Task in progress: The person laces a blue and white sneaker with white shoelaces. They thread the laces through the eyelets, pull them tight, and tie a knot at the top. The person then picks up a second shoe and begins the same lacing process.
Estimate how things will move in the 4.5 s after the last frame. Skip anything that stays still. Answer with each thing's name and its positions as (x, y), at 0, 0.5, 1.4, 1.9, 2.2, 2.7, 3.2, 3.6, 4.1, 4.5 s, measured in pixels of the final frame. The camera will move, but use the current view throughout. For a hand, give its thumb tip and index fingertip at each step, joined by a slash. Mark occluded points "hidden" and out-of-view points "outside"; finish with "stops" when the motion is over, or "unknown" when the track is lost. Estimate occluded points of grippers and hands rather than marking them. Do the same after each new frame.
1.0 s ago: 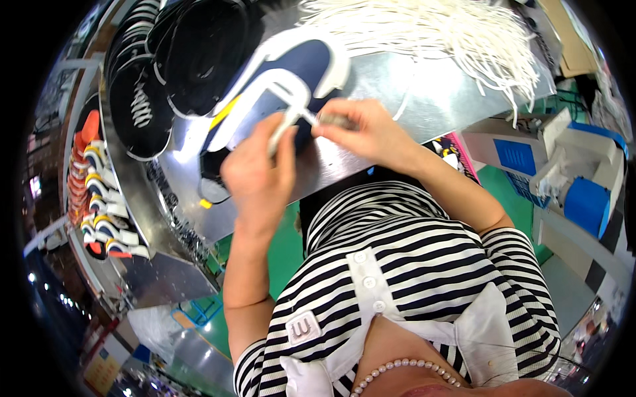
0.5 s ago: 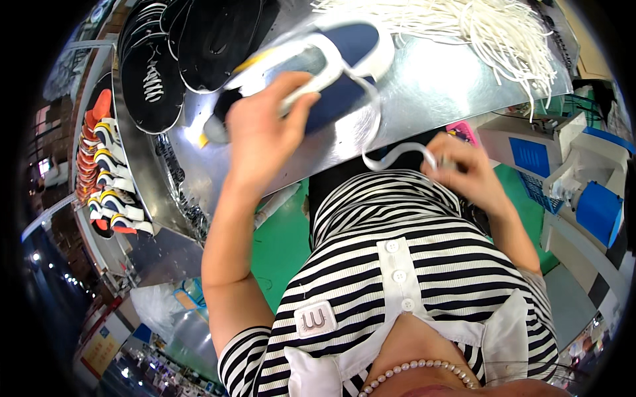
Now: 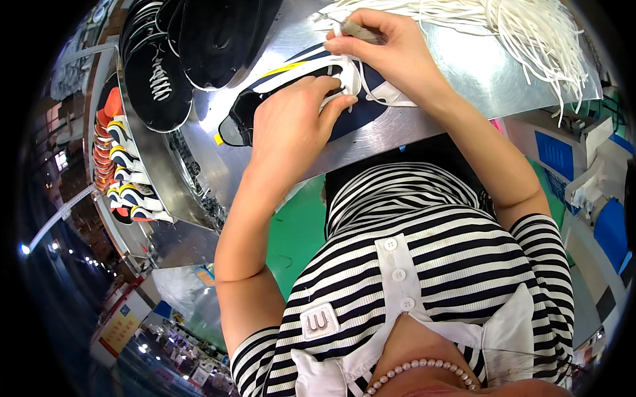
navy and white sneaker upper: (323, 94) (320, 93) (320, 95) (309, 93) (310, 96) (316, 98) (350, 90) (348, 80) (344, 98) (334, 96)
white shoelace: (356, 75) (361, 53) (363, 90) (357, 118) (360, 125) (359, 126) (257, 115) (405, 98) (383, 98) (388, 107)
lacing hook tool with wrapped handle: (362, 34) (382, 80) (398, 55) (406, 41) (403, 45) (404, 60) (451, 48) (450, 58) (400, 58) (388, 69)
left hand: (349, 97)/(335, 92) (346, 82)/(337, 85) (336, 107)/(337, 85) (327, 103)/(334, 105) (342, 95)/(343, 97) (318, 90)/(315, 86) (151, 170)/(150, 171) (375, 69)/(371, 62) (346, 63)/(355, 87) (361, 77)/(351, 71)
right hand: (332, 44)/(338, 41) (379, 77)/(384, 70) (383, 107)/(389, 90) (368, 69)/(395, 40) (367, 62)/(394, 50) (371, 72)/(395, 66) (424, 53)/(439, 56) (420, 56)/(414, 55) (375, 71)/(379, 49) (373, 81)/(381, 56)

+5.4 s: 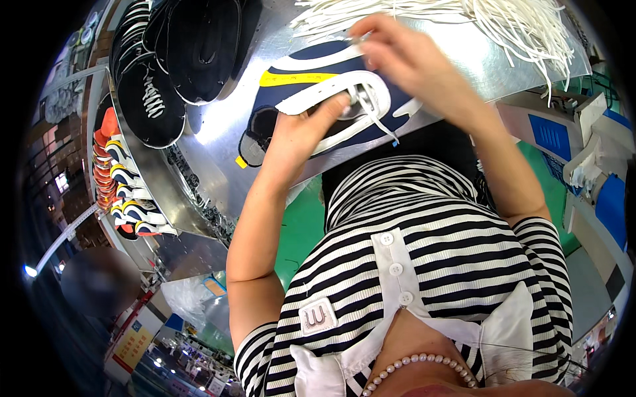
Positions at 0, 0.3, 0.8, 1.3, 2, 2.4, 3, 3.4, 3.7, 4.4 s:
navy and white sneaker upper: (323, 102) (324, 108) (323, 107) (319, 100) (316, 104) (311, 105) (313, 103) (301, 109) (312, 109) (322, 111)
white shoelace: (368, 107) (363, 109) (358, 97) (351, 93) (343, 102) (343, 93) (351, 90) (331, 87) (354, 109) (337, 108)
lacing hook tool with wrapped handle: (366, 42) (344, 50) (357, 85) (371, 124) (359, 121) (362, 121) (366, 122) (350, 113) (396, 112) hidden
left hand: (338, 98)/(338, 95) (338, 98)/(333, 88) (332, 149)/(321, 143) (340, 120)/(322, 113) (340, 126)/(323, 116) (339, 118)/(318, 100) (340, 121)/(322, 114) (339, 128)/(324, 115) (337, 136)/(328, 131) (347, 143)/(332, 132)
right hand: (366, 48)/(361, 44) (340, 58)/(340, 45) (355, 36)/(354, 29) (375, 131)/(373, 114) (347, 124)/(343, 109) (376, 58)/(335, 60) (368, 126)/(371, 119) (345, 114)/(354, 103) (383, 115)/(389, 100) (325, 47)/(310, 39)

